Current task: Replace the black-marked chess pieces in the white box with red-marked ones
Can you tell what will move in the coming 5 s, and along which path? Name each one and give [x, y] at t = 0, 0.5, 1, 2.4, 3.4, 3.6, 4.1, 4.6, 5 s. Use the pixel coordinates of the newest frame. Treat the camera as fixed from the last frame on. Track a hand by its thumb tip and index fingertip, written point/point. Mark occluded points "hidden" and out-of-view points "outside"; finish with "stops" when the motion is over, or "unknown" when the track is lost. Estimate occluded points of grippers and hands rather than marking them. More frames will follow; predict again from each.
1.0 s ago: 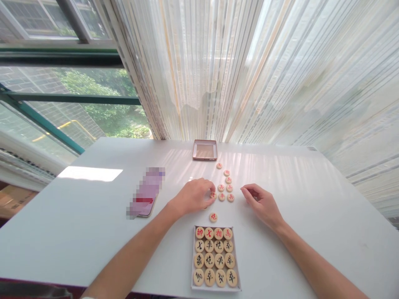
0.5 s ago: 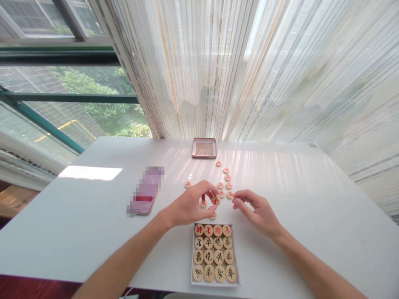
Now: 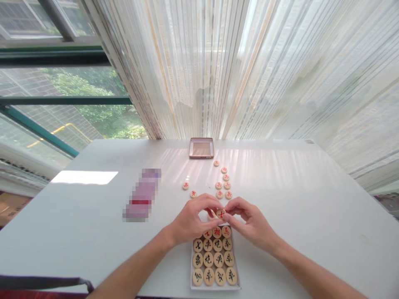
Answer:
round wooden chess piece with red 士: [221, 213] [216, 210] [213, 201] [213, 201] [220, 218] stops
left hand: [223, 222]/[225, 213] [218, 214]/[219, 209] [212, 200]/[214, 195] [213, 203]/[214, 197] [222, 226]/[225, 214] stops
right hand: [225, 214]/[225, 212] [228, 212]/[225, 210] [231, 208]/[227, 205] [231, 208]/[226, 207] [226, 219]/[225, 214] [226, 218]/[227, 216] [227, 216]/[228, 215] [226, 218]/[227, 220] [226, 216]/[227, 219]

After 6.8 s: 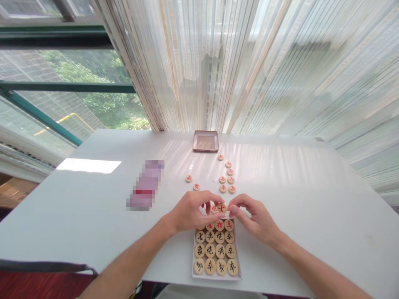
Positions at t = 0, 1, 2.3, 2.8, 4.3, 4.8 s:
round wooden chess piece with red 士: [222, 208] [213, 242] [201, 237] stops
left hand: [223, 217]/[223, 205] [214, 247]/[214, 235] [192, 241]/[200, 229] [194, 251]/[200, 228] [193, 238]/[202, 231] [192, 237]/[200, 227]
right hand: [231, 206]/[231, 211] [220, 245]/[219, 246] [205, 240]/[205, 248] [205, 238]/[203, 244] [207, 245]/[203, 248] [233, 164]/[233, 166]

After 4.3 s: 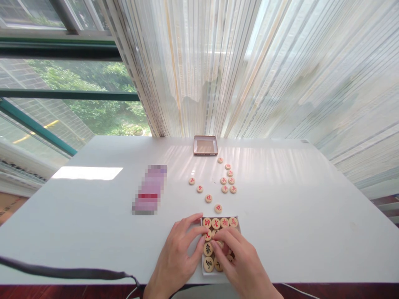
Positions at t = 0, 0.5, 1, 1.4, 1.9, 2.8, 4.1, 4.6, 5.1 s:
round wooden chess piece with red 相: [228, 167] [228, 167] [236, 161] [241, 170] [223, 234] [205, 219] [246, 223] stops
left hand: [200, 238]/[209, 231] [200, 237]/[207, 227] [197, 232]/[202, 222] [199, 227]/[204, 220] [226, 239]/[227, 230] [205, 224]/[204, 211] [208, 277]/[210, 225] [209, 247]/[212, 221] [209, 237]/[214, 228]
right hand: [216, 243]/[212, 246] [233, 166]/[232, 168] [235, 162]/[235, 160] [241, 173]/[240, 168] [230, 244]/[228, 240] [242, 227]/[240, 224] [246, 229]/[246, 218] [245, 230]/[242, 221] [243, 230]/[241, 221]

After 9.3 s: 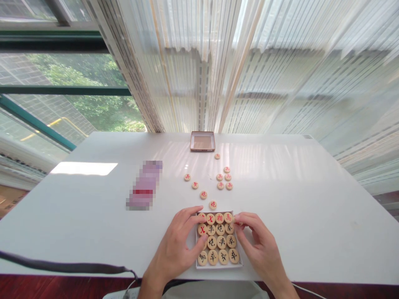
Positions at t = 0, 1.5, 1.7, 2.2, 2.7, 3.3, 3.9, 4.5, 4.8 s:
round wooden chess piece with red 相: [238, 222] [202, 244] stops
right hand: [238, 227]/[236, 221] [207, 241]/[205, 245] [208, 239]/[206, 246] [211, 238]/[203, 235] [211, 244]/[202, 236] [217, 239]/[211, 232] [244, 181]/[240, 181] [241, 167]/[238, 167] [241, 167]/[238, 168]

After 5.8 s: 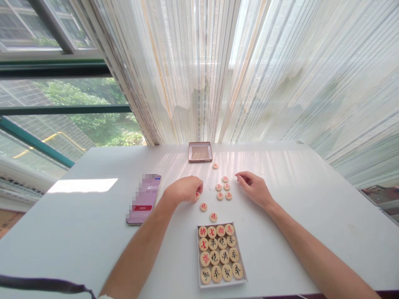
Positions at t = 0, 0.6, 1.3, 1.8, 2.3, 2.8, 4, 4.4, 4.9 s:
round wooden chess piece with red 马: [215, 166] [215, 166] [215, 166] [216, 166] [221, 175] [232, 202] [227, 242] stops
left hand: [193, 199]/[199, 195] [190, 195]/[195, 188] [185, 194]/[190, 186] [188, 193]/[190, 184] [209, 176]/[207, 174] [239, 206]/[234, 204] [226, 250]/[230, 234] [224, 245]/[225, 238] [223, 245]/[226, 235]
right hand: [239, 177]/[236, 178] [239, 177]/[236, 177] [233, 185]/[228, 182] [217, 166]/[217, 164] [221, 179]/[221, 169] [233, 211]/[234, 201] [232, 249]/[227, 234] [231, 251]/[227, 244] [232, 249]/[227, 241]

